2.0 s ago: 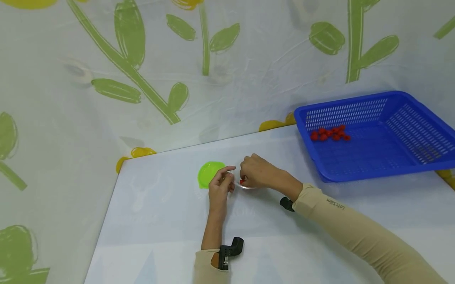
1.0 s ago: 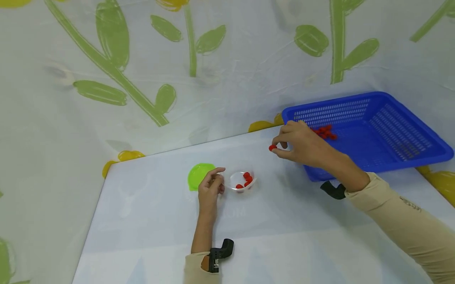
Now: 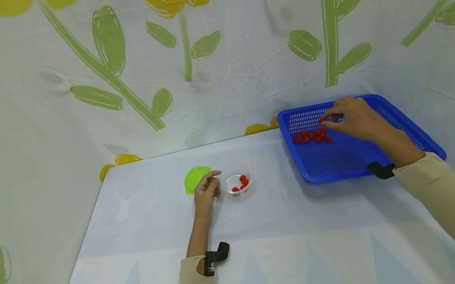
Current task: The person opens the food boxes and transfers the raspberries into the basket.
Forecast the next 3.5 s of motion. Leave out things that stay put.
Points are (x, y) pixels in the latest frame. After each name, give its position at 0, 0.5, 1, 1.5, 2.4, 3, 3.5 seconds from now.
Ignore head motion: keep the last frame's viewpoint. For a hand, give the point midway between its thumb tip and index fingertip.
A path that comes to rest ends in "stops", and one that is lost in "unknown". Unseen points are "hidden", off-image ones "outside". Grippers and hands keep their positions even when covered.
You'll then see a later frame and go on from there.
red raspberry: (321, 121) (328, 117) (329, 117) (328, 121) (329, 131) (328, 136) hidden
right hand: (323, 125) (330, 119) (332, 118) (330, 123) (330, 132) (324, 125) (310, 136)

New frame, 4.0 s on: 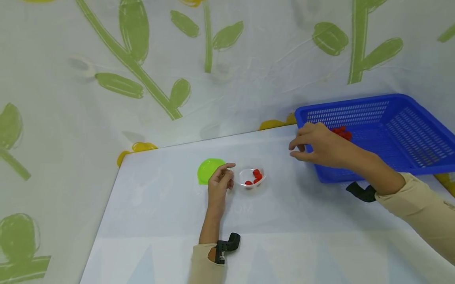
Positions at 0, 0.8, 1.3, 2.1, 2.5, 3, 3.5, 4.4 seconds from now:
red raspberry: (256, 172) (256, 172) (256, 172) (254, 174) (253, 172) (249, 170) (253, 163) (293, 143)

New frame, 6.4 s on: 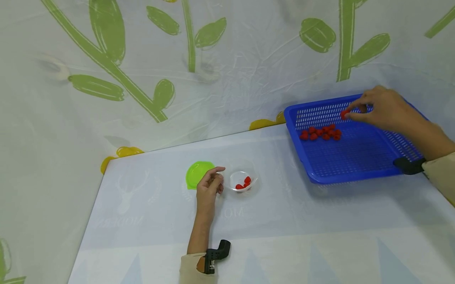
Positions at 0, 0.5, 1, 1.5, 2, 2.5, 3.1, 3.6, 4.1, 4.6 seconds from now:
red raspberry: (345, 114) (342, 113) (337, 119) (338, 122) (336, 126) stops
right hand: (350, 115) (346, 114) (339, 120) (341, 122) (341, 125) (340, 123) (324, 125) (295, 143) (269, 161) (250, 175)

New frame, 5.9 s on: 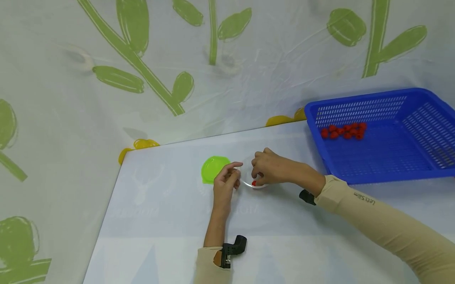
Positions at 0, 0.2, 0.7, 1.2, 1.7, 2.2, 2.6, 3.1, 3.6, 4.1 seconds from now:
red raspberry: (255, 183) (254, 183) (253, 181) (260, 169) (282, 159) (308, 145) (328, 132) (337, 126) (332, 130) (329, 134)
right hand: (254, 185) (254, 186) (254, 184) (262, 172) (285, 163) (312, 149) (334, 135) (341, 128) (334, 132) (332, 136)

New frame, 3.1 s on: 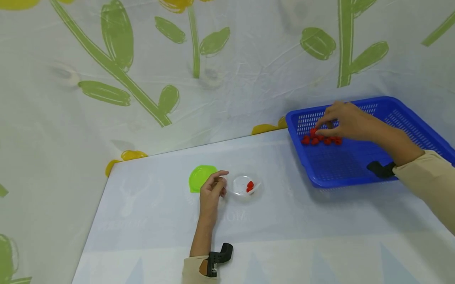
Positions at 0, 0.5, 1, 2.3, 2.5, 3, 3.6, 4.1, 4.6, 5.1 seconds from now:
red raspberry: (314, 133) (310, 136) (309, 140) (308, 147) stops
right hand: (317, 134) (312, 138) (312, 142) (309, 148) (308, 145) (306, 140) (294, 149) (277, 160) (263, 168) (253, 176)

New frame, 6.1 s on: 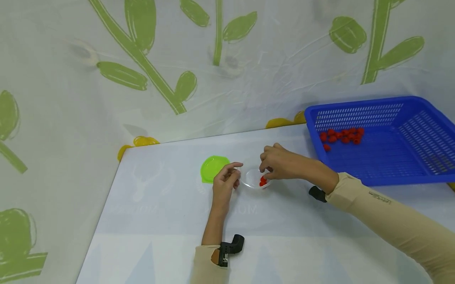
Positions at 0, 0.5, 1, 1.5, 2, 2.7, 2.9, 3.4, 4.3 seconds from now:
red raspberry: (264, 179) (264, 179) (262, 177) (262, 169) (285, 153) (323, 133) (329, 131) (344, 125) (342, 132)
right hand: (262, 178) (264, 181) (262, 181) (263, 172) (289, 158) (326, 139) (333, 137) (347, 131) (343, 136)

